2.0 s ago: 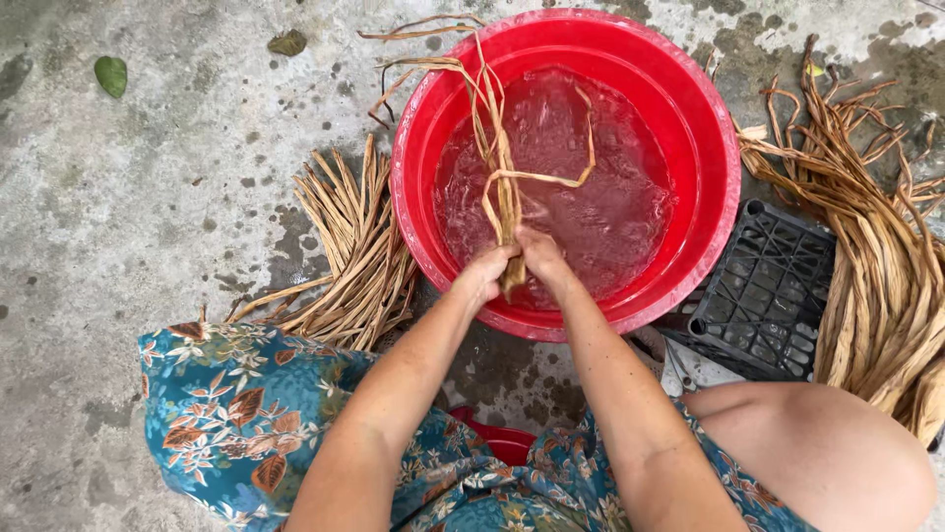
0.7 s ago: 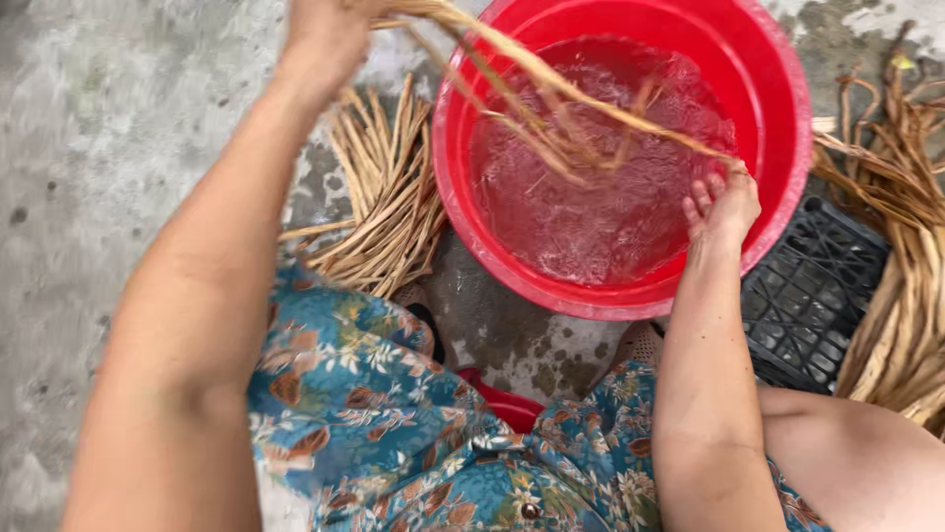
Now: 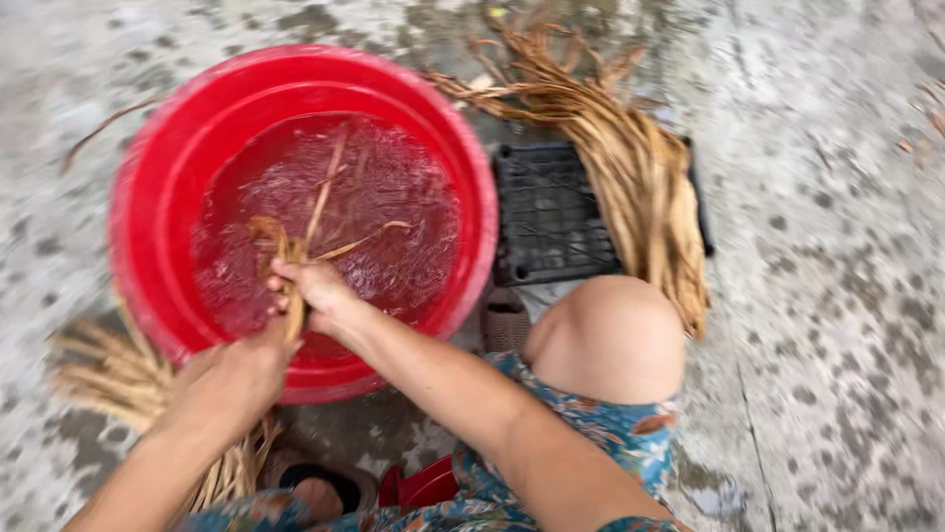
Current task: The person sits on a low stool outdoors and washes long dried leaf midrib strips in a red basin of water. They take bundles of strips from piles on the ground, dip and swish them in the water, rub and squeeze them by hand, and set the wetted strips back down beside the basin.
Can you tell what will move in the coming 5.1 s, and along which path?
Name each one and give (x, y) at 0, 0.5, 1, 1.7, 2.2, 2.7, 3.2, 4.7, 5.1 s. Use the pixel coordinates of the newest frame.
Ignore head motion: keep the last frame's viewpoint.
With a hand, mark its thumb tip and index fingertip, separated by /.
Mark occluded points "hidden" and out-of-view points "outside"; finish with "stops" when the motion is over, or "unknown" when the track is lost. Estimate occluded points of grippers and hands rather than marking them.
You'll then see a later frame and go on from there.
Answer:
bundle of dried tan leaf strips: (297, 281) (238, 250) (230, 243) (300, 280) (245, 316) (193, 252) (334, 304) (276, 258) (270, 276)
left hand: (286, 348)/(277, 336) (86, 330)/(104, 332) (196, 322)/(196, 352) (308, 372)/(296, 386) (17, 431)/(38, 432) (187, 318)/(205, 316) (275, 392)/(287, 400) (266, 336)/(269, 333) (157, 369)/(172, 362)
right hand: (274, 255)/(272, 254) (417, 182)/(413, 194) (310, 225)/(307, 231) (275, 276)/(272, 262) (432, 204)/(426, 196) (275, 257)/(265, 279) (376, 210)/(370, 214) (258, 287)/(272, 313) (401, 204)/(402, 218)

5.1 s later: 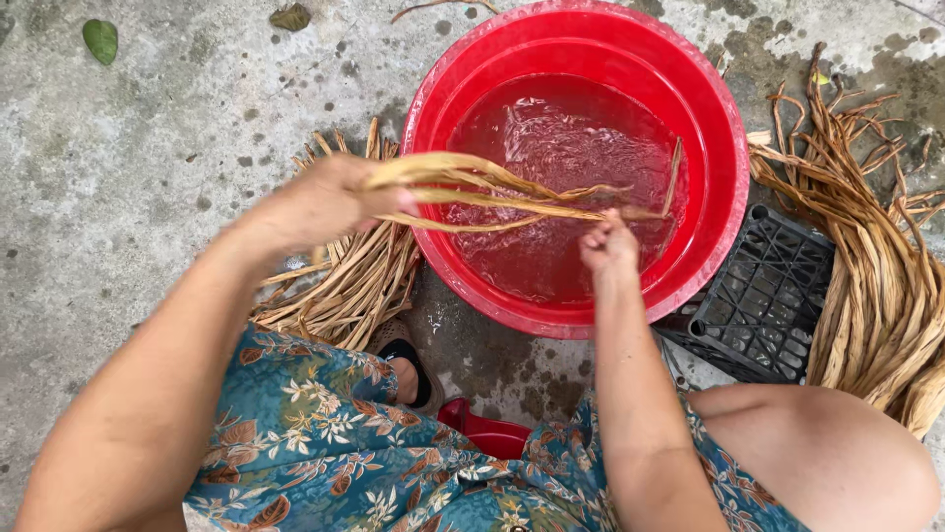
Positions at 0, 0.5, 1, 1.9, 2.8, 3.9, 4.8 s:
bundle of dried tan leaf strips: (495, 189) (488, 180) (509, 179) (467, 207) (532, 189) (533, 223) (493, 181)
left hand: (409, 204)/(412, 206) (427, 187)/(418, 201) (466, 249)/(447, 250) (404, 218)/(373, 215) (527, 218)/(493, 171) (530, 235)/(530, 237) (501, 198)/(504, 201)
right hand: (617, 199)/(611, 211) (554, 175)/(545, 162) (495, 191)/(484, 217) (614, 172)/(626, 160) (521, 189)/(517, 184) (619, 168)/(599, 171) (660, 188)/(608, 181)

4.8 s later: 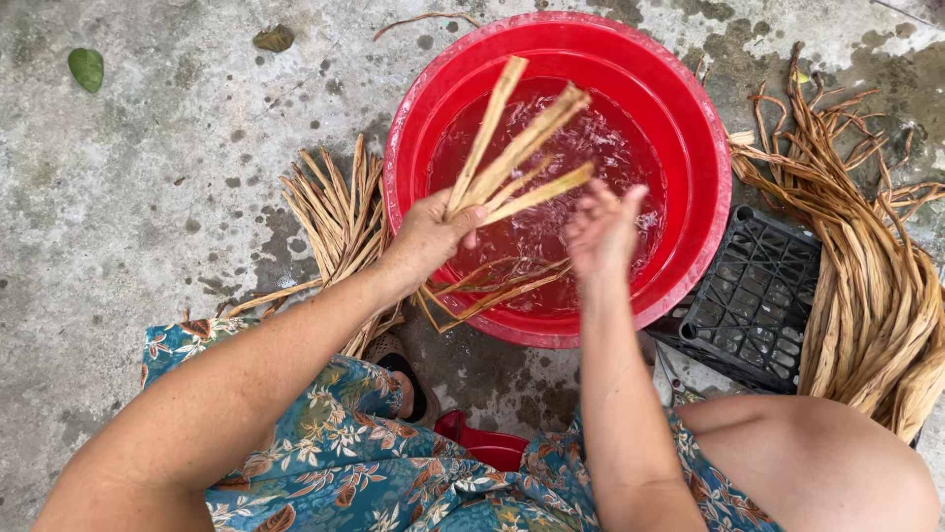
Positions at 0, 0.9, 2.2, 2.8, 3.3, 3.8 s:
bundle of dried tan leaf strips: (475, 195) (518, 233) (531, 100) (544, 167) (561, 159) hidden
left hand: (485, 212)/(487, 214) (505, 248)/(501, 273) (468, 113)/(459, 80) (473, 233)/(475, 208) (561, 191)/(580, 135) (492, 127)/(489, 73)
right hand: (643, 194)/(592, 189) (553, 184)/(542, 188) (575, 172)/(580, 168) (549, 269)/(547, 255) (589, 181)/(590, 186) unknown

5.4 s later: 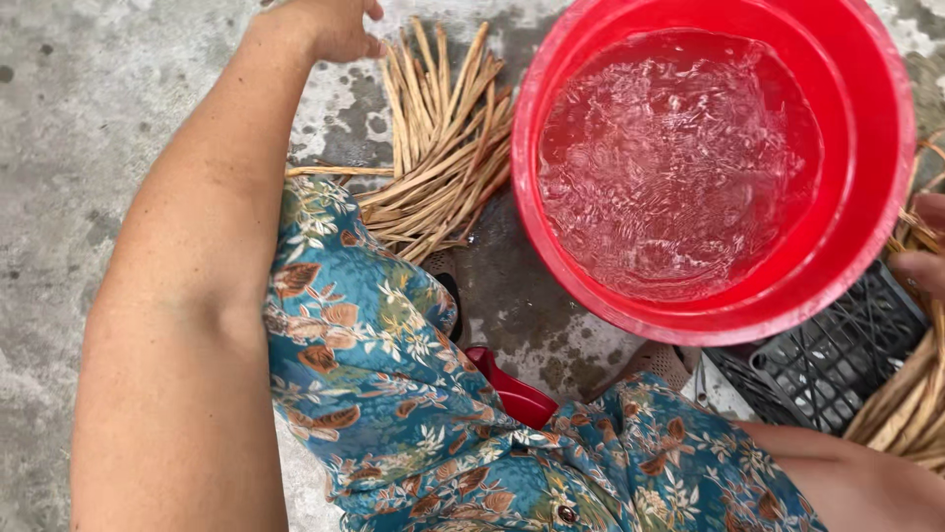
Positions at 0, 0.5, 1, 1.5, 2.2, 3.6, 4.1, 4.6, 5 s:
bundle of dried tan leaf strips: hidden hidden (404, 185) (348, 73) (782, 38) (621, 158) (646, 172) (704, 125) (717, 202)
left hand: (390, 52)/(382, 8) (465, 230)/(439, 187) (421, 190)/(417, 172) (365, 98)/(363, 78) (626, 31)/outside (570, 185)/(581, 148) (605, 237)/(596, 209) (661, 161)/(622, 199) (654, 243)/(615, 251)
right hand: (870, 249)/(902, 198) (772, 250)/(773, 209) (778, 248)/(782, 209) (776, 250)/(779, 208) (787, 111)/(800, 78) (606, 228)/(613, 227) (605, 221)/(604, 234) (611, 155)/(587, 160) (705, 181)/(699, 177)

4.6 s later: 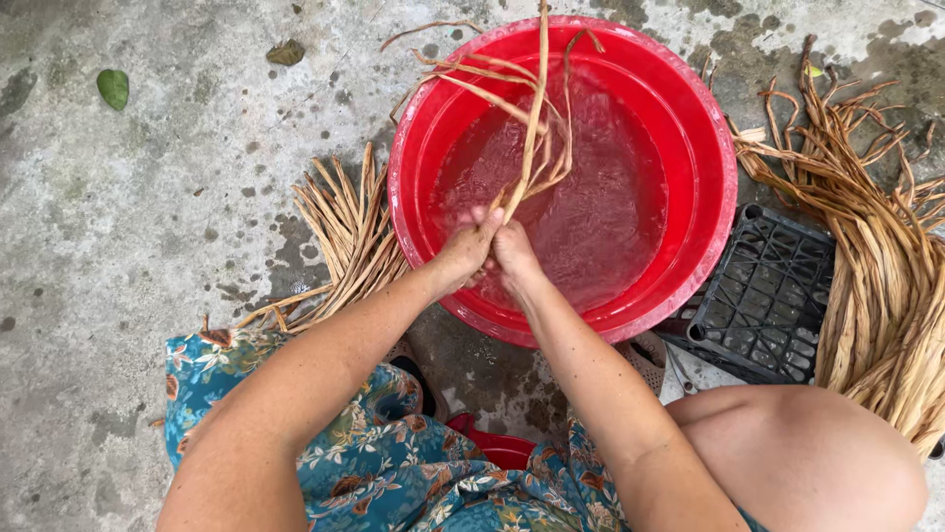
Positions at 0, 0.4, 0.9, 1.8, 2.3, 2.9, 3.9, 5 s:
bundle of dried tan leaf strips: (532, 160) (576, 213) (500, 160) (508, 189) (517, 230) (521, 192) (525, 242) (491, 263)
left hand: (502, 202)/(500, 241) (508, 273)/(489, 290) (388, 219)/(395, 219) (419, 240)/(418, 246) (409, 270)/(418, 267) (456, 284)/(458, 270) (430, 290)/(445, 286) (346, 273)/(364, 285)
right hand: (473, 210)/(460, 221) (578, 197)/(574, 195) (612, 179)/(581, 202) (585, 176)/(543, 191) (642, 175)/(632, 179) (488, 203)/(483, 202) (573, 188)/(559, 190) (631, 213)/(623, 216)

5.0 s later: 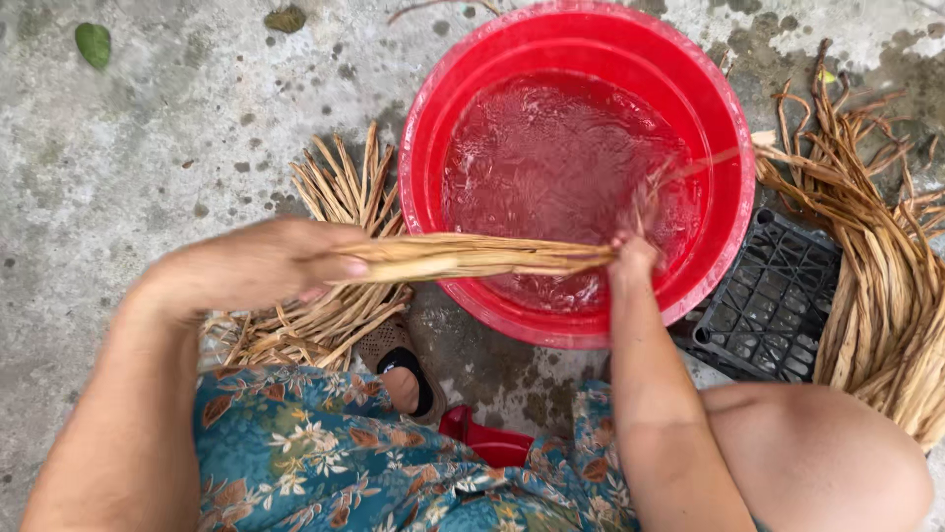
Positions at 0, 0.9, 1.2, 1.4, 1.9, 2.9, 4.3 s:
bundle of dried tan leaf strips: (502, 256) (558, 202) (533, 238) (534, 209) (530, 177) (508, 159) (521, 184)
left hand: (360, 263)/(376, 276) (453, 176)/(450, 124) (448, 207)/(447, 177) (483, 197)/(471, 171) (545, 178)/(542, 204) (510, 175)/(500, 171) (528, 182)/(524, 184)
right hand: (641, 211)/(632, 213) (543, 224)/(550, 195) (515, 250)/(513, 252) (524, 185)/(512, 182) (529, 165)/(514, 149) (559, 158)/(532, 172) (603, 165)/(570, 172)

